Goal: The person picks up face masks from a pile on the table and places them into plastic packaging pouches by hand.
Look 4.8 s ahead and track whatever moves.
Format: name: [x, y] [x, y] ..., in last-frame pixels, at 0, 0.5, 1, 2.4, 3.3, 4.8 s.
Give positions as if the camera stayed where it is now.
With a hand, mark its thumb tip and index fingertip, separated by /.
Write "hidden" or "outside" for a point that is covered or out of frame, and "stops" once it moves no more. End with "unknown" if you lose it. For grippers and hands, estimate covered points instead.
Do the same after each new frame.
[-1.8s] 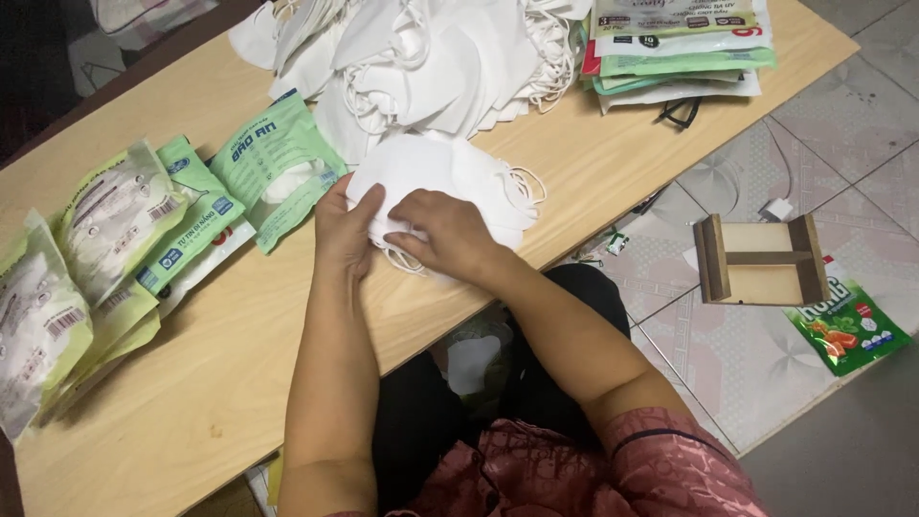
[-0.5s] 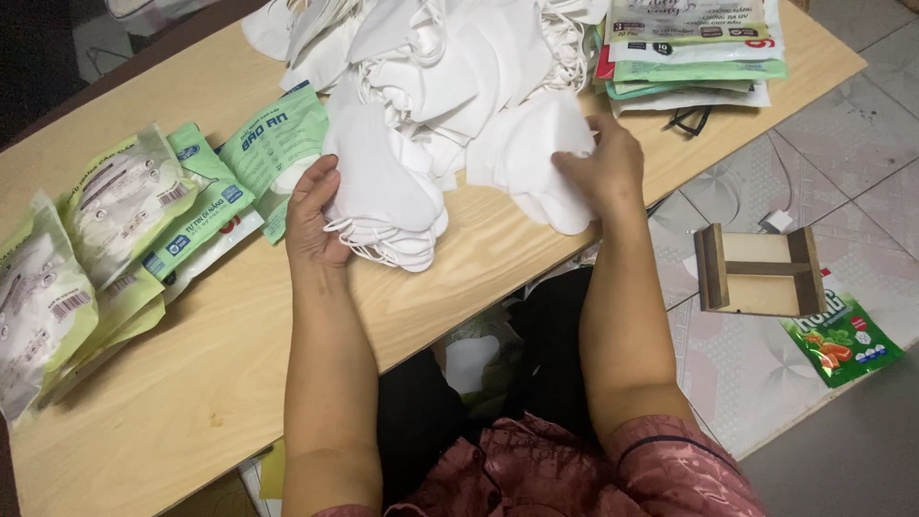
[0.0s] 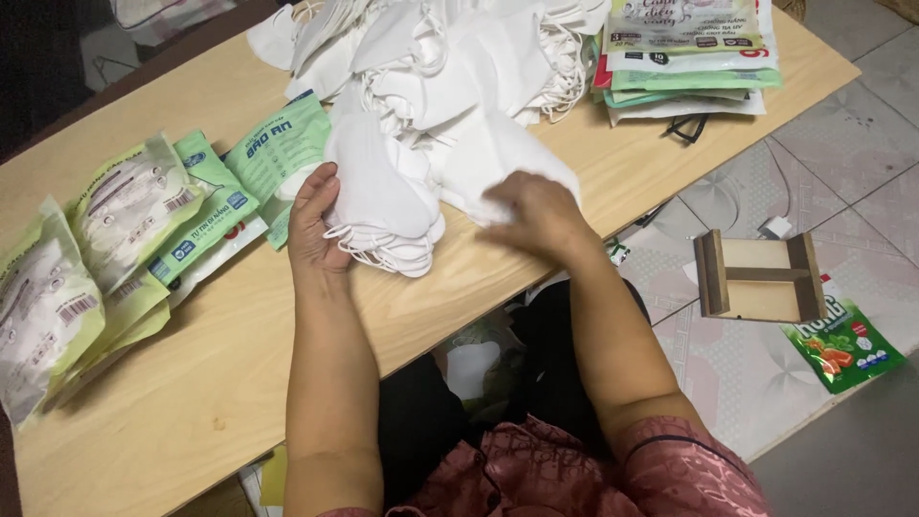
thick stack of white face masks: [383, 198] [411, 219] [423, 223] [434, 227] [424, 237] [437, 248]
thin stack of white face masks: [505, 169] [527, 186] stops
single white face mask: hidden [538, 126] [422, 184] hidden hidden hidden
single white face mask: hidden hidden hidden hidden [476, 163] [436, 201]
left hand: [337, 182]/[332, 168] [374, 191]/[368, 176] [385, 167]/[393, 168] [394, 191]/[383, 173] [381, 181]/[394, 188] [403, 200]/[402, 190]
right hand: [490, 222]/[494, 189] [554, 155]/[563, 129] [444, 228]/[430, 212] [485, 184]/[489, 180] [490, 183]/[492, 173] [467, 207]/[465, 191]

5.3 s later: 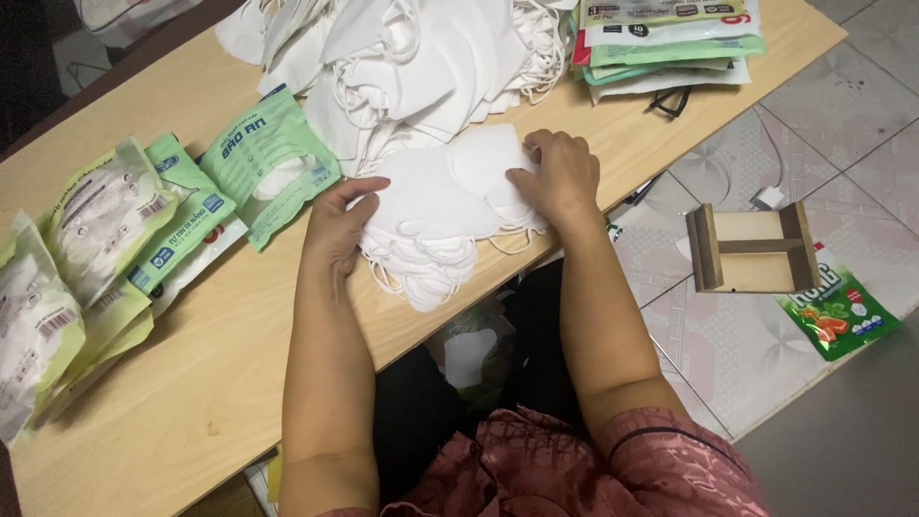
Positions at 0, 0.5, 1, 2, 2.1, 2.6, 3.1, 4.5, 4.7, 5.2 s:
thick stack of white face masks: [419, 233] [421, 232] [420, 240] [393, 188] [396, 188] [392, 191] [394, 196] [396, 206] [395, 201] [414, 200]
single white face mask: [491, 165] [502, 114] [413, 200] hidden hidden hidden hidden hidden hidden hidden
left hand: [378, 199]/[382, 179] [378, 200]/[383, 184] [385, 187]/[385, 183] [307, 165]/[360, 179] [301, 168]/[359, 171] [296, 176]/[357, 163] [328, 178]/[371, 159] [319, 184]/[352, 140] [327, 180]/[365, 140] [410, 255]/[399, 175]
right hand: [518, 174]/[528, 146] [534, 126]/[542, 120] [450, 192]/[450, 181] [419, 213]/[436, 184] [413, 224]/[435, 181] [408, 226]/[421, 193] [402, 223]/[414, 202] [411, 227]/[423, 209] [407, 231]/[416, 205] [430, 224]/[435, 207]

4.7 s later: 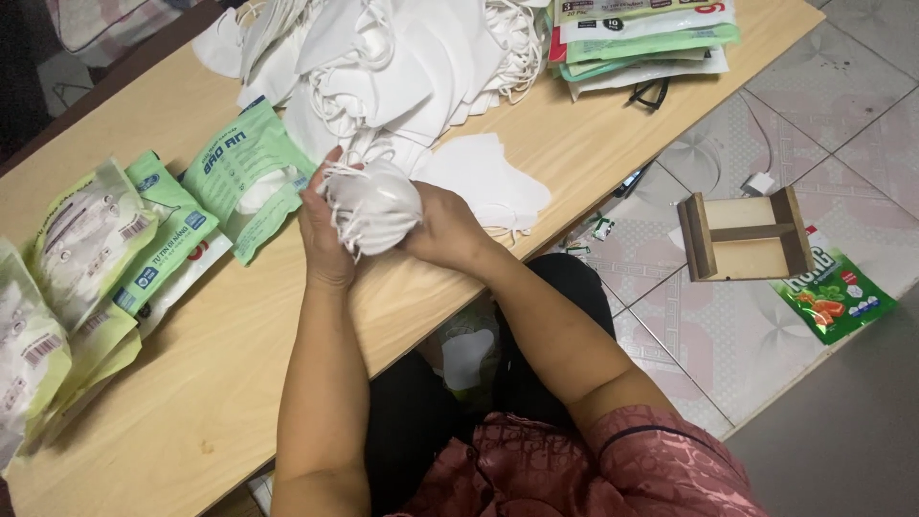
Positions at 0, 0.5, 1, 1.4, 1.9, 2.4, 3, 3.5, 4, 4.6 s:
thick stack of white face masks: [373, 207] [393, 205] [383, 204] [352, 183] [351, 193] [344, 192] [346, 192] [341, 192] stops
left hand: [300, 191]/[339, 147] [392, 260]/[378, 180] [394, 206]/[377, 185] [353, 179]/[336, 157] [354, 175]/[343, 147] [340, 177]/[336, 151] [329, 176]/[328, 150] [326, 174]/[326, 150] [321, 175]/[324, 149] [311, 171]/[325, 146]
right hand: [388, 237]/[396, 210] [411, 228]/[416, 211] [400, 224]/[408, 195] [390, 214]/[396, 182] [403, 199]/[396, 154] [399, 185]/[392, 151] [406, 178]/[397, 139] [401, 180]/[392, 164] [401, 176]/[390, 143] [394, 175]/[388, 161]

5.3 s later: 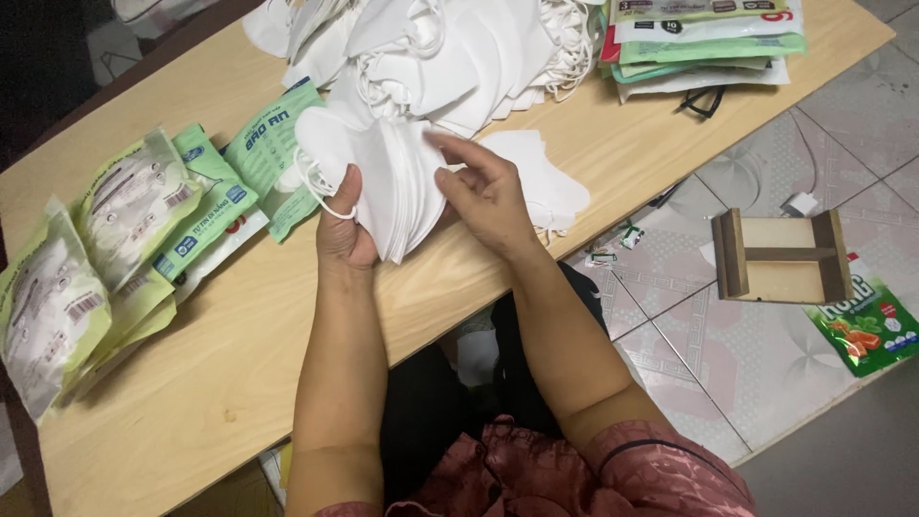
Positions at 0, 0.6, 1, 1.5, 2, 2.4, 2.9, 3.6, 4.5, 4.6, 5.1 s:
right hand: [440, 170]/[431, 142] [428, 171]/[424, 155] [433, 168]/[422, 150] [435, 172]/[427, 144] [416, 201]/[417, 159] [426, 185]/[424, 126] [425, 180]/[421, 156] [422, 183]/[417, 152] [422, 183]/[418, 152] [423, 182]/[417, 152] [428, 171]/[420, 140]

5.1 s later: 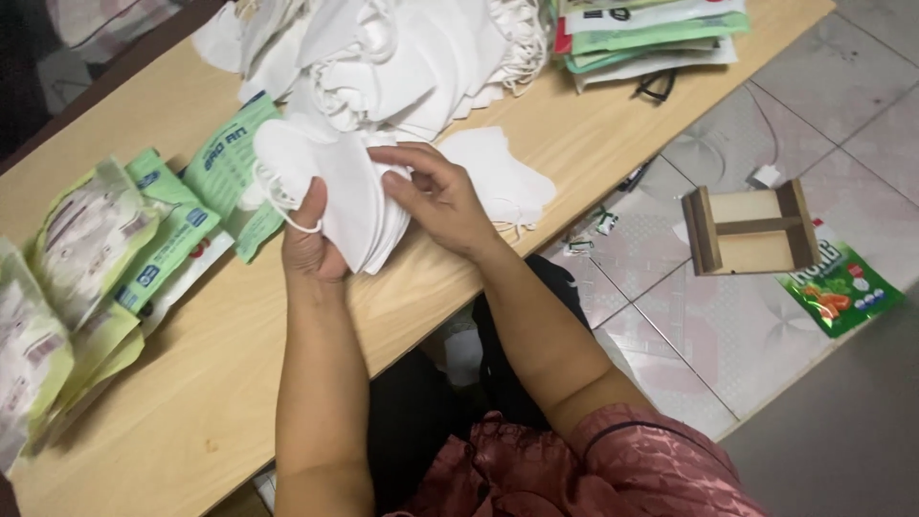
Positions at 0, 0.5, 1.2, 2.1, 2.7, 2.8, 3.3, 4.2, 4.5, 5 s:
thick stack of white face masks: [333, 187] [335, 183] [363, 183] [353, 175] [350, 166] [351, 166] [332, 163] [328, 151] [333, 172] [343, 176]
yellow-green plastic pouch: [639, 4] [639, 4] [639, 4] [639, 4] [639, 4] [639, 4] [639, 4] [639, 4] outside outside
left hand: [322, 173]/[325, 143] [325, 173]/[317, 143] [376, 195]/[346, 170] [381, 188]/[288, 136] [382, 194]/[319, 145] [381, 195]/[341, 159] [352, 170]/[324, 152] [482, 75]/[488, 56] [584, 11]/[580, 4] [592, 37]/outside
right hand: [385, 178]/[374, 148] [388, 180]/[398, 116] [420, 197]/[408, 132] [408, 210]/[402, 168] [403, 212]/[396, 159] [404, 211]/[395, 162] [374, 204]/[384, 152] [402, 207]/[402, 189] [423, 198]/[425, 178] [541, 279]/[544, 262]

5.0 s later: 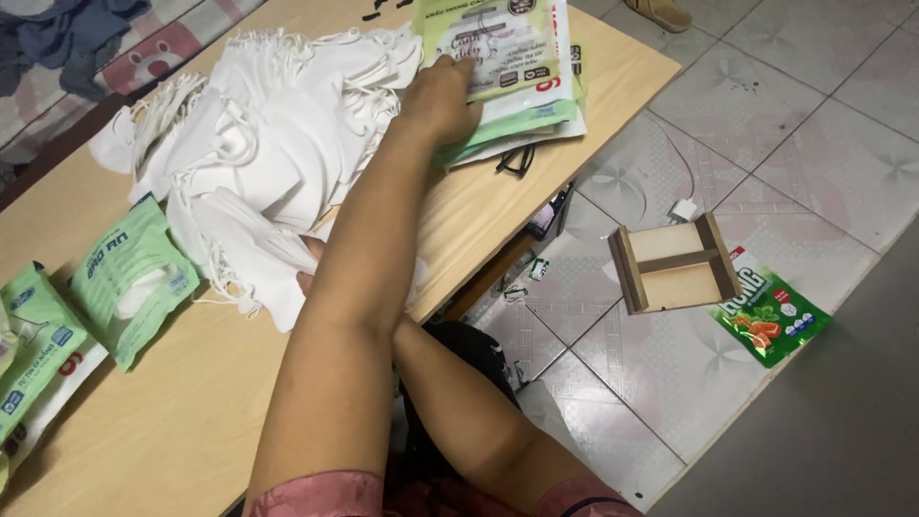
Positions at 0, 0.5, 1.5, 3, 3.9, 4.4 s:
thick stack of white face masks: [251, 256] [250, 261] [278, 226] [312, 373] [233, 410] outside
yellow-green plastic pouch: [491, 43] [467, 24] [250, 387] [229, 398] [255, 396] [311, 502]
left hand: [478, 105]/[473, 63] [437, 82]/[458, 63] [164, 441]/[117, 439] [260, 393]/[252, 374] [301, 405]/[293, 386] [274, 460]/[274, 431]
right hand: [462, 332]/[464, 314] [372, 296]/[379, 280] [307, 249]/[313, 215] [322, 365]/[314, 352] [318, 387]/[305, 386] [310, 451]/[294, 452]

